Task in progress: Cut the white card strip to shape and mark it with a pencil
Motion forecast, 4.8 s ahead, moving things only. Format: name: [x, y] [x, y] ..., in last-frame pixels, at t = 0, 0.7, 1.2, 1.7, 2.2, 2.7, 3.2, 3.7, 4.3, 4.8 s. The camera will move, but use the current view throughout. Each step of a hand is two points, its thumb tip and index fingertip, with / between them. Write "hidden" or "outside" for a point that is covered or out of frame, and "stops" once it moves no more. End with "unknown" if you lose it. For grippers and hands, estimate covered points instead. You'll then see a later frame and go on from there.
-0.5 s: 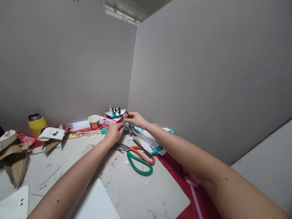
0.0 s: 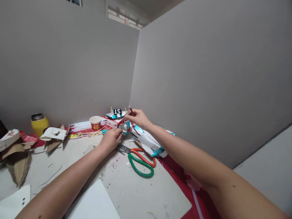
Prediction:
dark red pencil: [132, 112] [131, 119] [121, 126] [120, 134] [120, 135] [119, 135] [117, 136] [121, 162] [107, 218] [107, 218]
crossed wooden sticks: [124, 122] [123, 128] [117, 138] [111, 137] [112, 139] [110, 138] [111, 140] [97, 132] [106, 138] [108, 142]
teal and white cardboard boat: [126, 127] [123, 134] stops
left hand: [124, 136]/[124, 131] [105, 134]/[104, 140] [115, 142]/[116, 145] [114, 142]/[116, 142] [114, 142]/[117, 142] [113, 142]/[116, 141] [112, 140]/[112, 147] [99, 132]/[95, 138] [109, 140]/[107, 141] [111, 142]/[110, 143]
right hand: [123, 116]/[126, 117] [120, 123]/[124, 123] [113, 137]/[116, 133] [111, 141]/[114, 144] [113, 143]/[118, 148] [109, 142]/[115, 146] [109, 145]/[113, 149] [118, 168]/[115, 165] [170, 150]/[166, 151] [213, 195]/[204, 186]

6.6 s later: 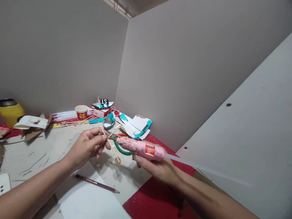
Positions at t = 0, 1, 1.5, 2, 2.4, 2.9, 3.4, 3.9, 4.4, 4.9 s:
crossed wooden sticks: [108, 139] [107, 140] [106, 140] [105, 135] [103, 132] [105, 134] [105, 134] [107, 135] [106, 137] [104, 136]
pink hot glue gun: [141, 148] [137, 150] [143, 149] [147, 148] [154, 153] hidden hidden hidden hidden hidden
left hand: [109, 135]/[108, 139] [108, 134]/[107, 140] [109, 134]/[106, 140] [107, 131]/[103, 136] [106, 128]/[101, 134] [107, 130]/[103, 137] [108, 130]/[106, 139] [109, 132]/[107, 141] [107, 132]/[106, 142] [105, 131]/[104, 140]

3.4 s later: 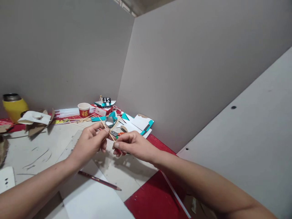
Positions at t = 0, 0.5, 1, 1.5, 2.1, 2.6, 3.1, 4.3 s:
left hand: [112, 128]/[109, 136] [113, 130]/[111, 138] [111, 130]/[109, 140] [108, 129]/[107, 138] [112, 131]/[109, 140] [115, 137]/[111, 142] [112, 132]/[109, 136] [110, 133]/[104, 140]
right hand: [112, 146]/[116, 153] [112, 146]/[117, 152] [112, 147]/[116, 152] [109, 146]/[113, 149] [112, 129]/[116, 133] [110, 132]/[115, 137] [106, 151]/[112, 147] [109, 147]/[111, 150]

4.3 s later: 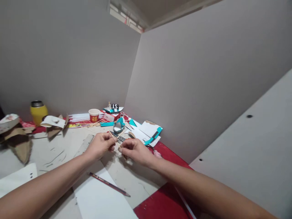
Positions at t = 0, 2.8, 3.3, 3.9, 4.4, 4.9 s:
crossed wooden sticks: [117, 139] [118, 120] stops
left hand: [120, 137]/[115, 144] [118, 115]/[117, 114] unknown
right hand: [118, 150]/[120, 154] [123, 125]/[123, 124] [126, 129]/[125, 129] [125, 126]/[125, 124] [122, 127]/[122, 125] [121, 122]/[122, 121]

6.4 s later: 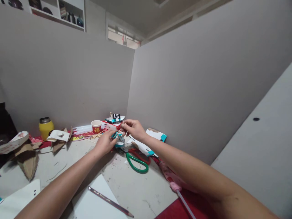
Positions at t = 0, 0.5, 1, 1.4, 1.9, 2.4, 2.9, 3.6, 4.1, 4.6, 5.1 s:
crossed wooden sticks: [122, 129] [126, 126] [120, 150] [105, 148] [101, 158] [98, 154] [96, 153] [102, 160] [108, 169] [110, 172] [109, 172]
large green and orange scissors: [136, 160] [136, 160] [136, 160] [136, 160] [132, 157] [143, 161] [153, 157] [140, 173] [136, 182] [141, 190] [140, 190]
teal and white cardboard boat: [119, 141] [117, 141] [113, 151] stops
left hand: [119, 137]/[119, 132] [122, 135]/[120, 125] [123, 150]/[120, 157] [108, 147]/[104, 153] [102, 156]/[104, 157] [99, 153]/[100, 153] [96, 152]/[98, 152] [104, 155]/[102, 165] [109, 163]/[109, 172] [112, 167]/[109, 180] [113, 170]/[109, 182]
right hand: [120, 125]/[121, 128] [128, 117]/[130, 121] [124, 147]/[123, 151] [136, 156]/[138, 160] [135, 162]/[135, 157] [150, 167]/[152, 169] [158, 165]/[161, 165] [142, 190]/[138, 179] [136, 205]/[133, 184] [136, 197]/[140, 193] [140, 201]/[140, 193]

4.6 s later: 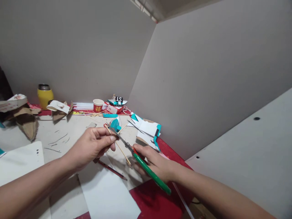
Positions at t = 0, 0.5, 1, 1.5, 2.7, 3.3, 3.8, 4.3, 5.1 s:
crossed wooden sticks: [115, 141] [115, 141] [117, 143] [115, 140] [115, 139] [115, 154] [108, 156] [109, 160] [101, 124]
large green and orange scissors: [139, 159] [139, 160] [137, 160] [137, 160] [142, 146] [139, 156] [141, 154] [139, 155] [137, 131]
left hand: [118, 137]/[114, 147] [119, 140]/[114, 149] [121, 140]/[114, 151] [119, 137]/[110, 146] [116, 131]/[110, 141] [121, 151]/[120, 160] [119, 150]/[107, 160] [120, 157]/[119, 162] [100, 118]/[102, 120]
right hand: [133, 164]/[137, 162] [137, 167]/[138, 161] [135, 168]/[135, 159] [136, 166]/[137, 161] [140, 155]/[136, 151] [137, 160]/[132, 154] [135, 155]/[136, 152] [134, 157]/[135, 152] [135, 132]/[140, 135]

